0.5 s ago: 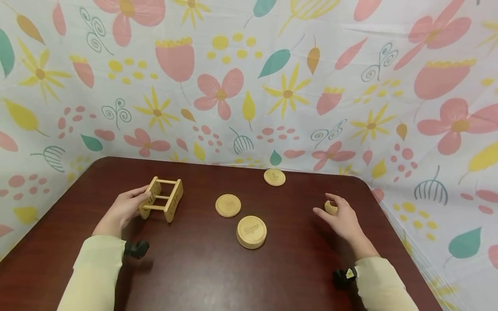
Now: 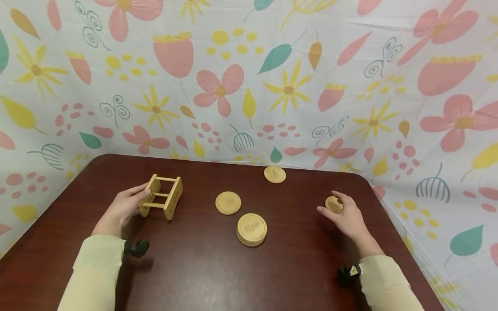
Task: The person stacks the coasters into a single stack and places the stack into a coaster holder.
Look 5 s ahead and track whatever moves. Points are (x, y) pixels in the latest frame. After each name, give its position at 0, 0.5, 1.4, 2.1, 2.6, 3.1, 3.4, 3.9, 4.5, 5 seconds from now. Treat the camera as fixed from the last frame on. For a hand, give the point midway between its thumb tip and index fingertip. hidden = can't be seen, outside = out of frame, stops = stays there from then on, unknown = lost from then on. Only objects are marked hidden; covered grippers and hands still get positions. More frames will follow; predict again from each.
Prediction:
right hand: (334, 199) (341, 199) (348, 200) (348, 203) (347, 205) (345, 206) (346, 206) (347, 206) (343, 201) (338, 201)

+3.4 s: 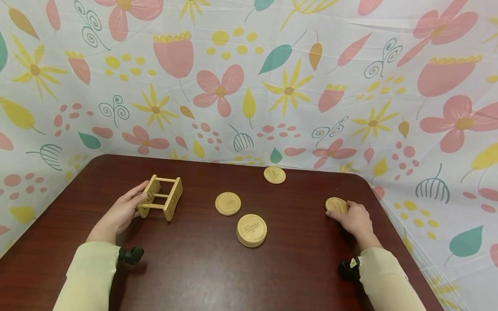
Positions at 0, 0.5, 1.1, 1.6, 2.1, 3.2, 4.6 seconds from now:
round wooden coaster: (338, 207) (339, 207) (334, 203) (329, 203) (323, 202) (315, 204) (305, 203)
right hand: (346, 207) (347, 206) (343, 202) (338, 202) (331, 201) (324, 201) (313, 202)

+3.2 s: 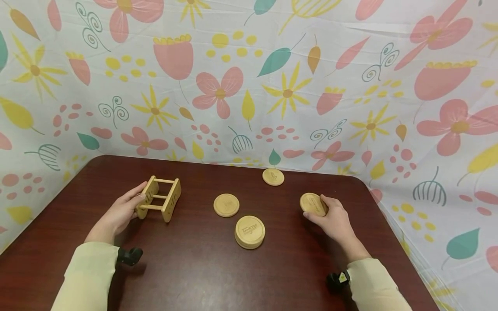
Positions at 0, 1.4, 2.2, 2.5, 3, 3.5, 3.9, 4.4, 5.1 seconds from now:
round wooden coaster: (314, 206) (304, 204) (295, 207) (292, 210) (289, 210) (285, 209) (280, 210) (277, 211) (272, 214)
right hand: (322, 203) (311, 204) (302, 206) (300, 208) (297, 209) (292, 208) (287, 209) (284, 211) (279, 212)

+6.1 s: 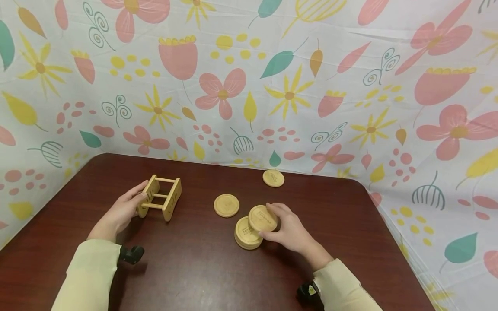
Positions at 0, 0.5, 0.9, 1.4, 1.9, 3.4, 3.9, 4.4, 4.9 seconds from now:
round wooden coaster: (263, 219) (257, 222) (255, 224) (251, 226) (251, 227) (251, 228) (247, 231) stops
right hand: (270, 218) (265, 222) (262, 223) (259, 225) (258, 226) (256, 221) (254, 215) (251, 209) (248, 206)

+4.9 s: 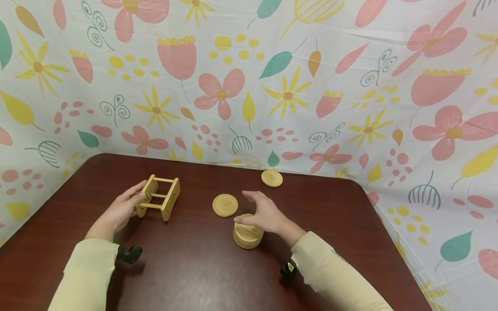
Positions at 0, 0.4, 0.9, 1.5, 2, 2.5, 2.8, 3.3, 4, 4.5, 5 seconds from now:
right hand: (246, 206) (242, 203) (239, 202) (236, 203) (233, 202) (232, 205) (232, 205) (231, 207) (232, 204) (233, 200) (237, 201)

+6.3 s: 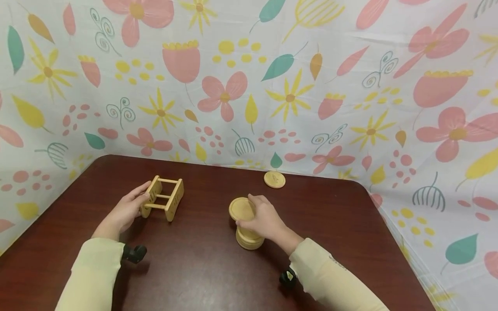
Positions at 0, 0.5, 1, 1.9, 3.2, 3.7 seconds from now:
round wooden coaster: (242, 210) (245, 212) (248, 217) (252, 222) stops
right hand: (251, 207) (254, 211) (257, 215) (260, 221) stops

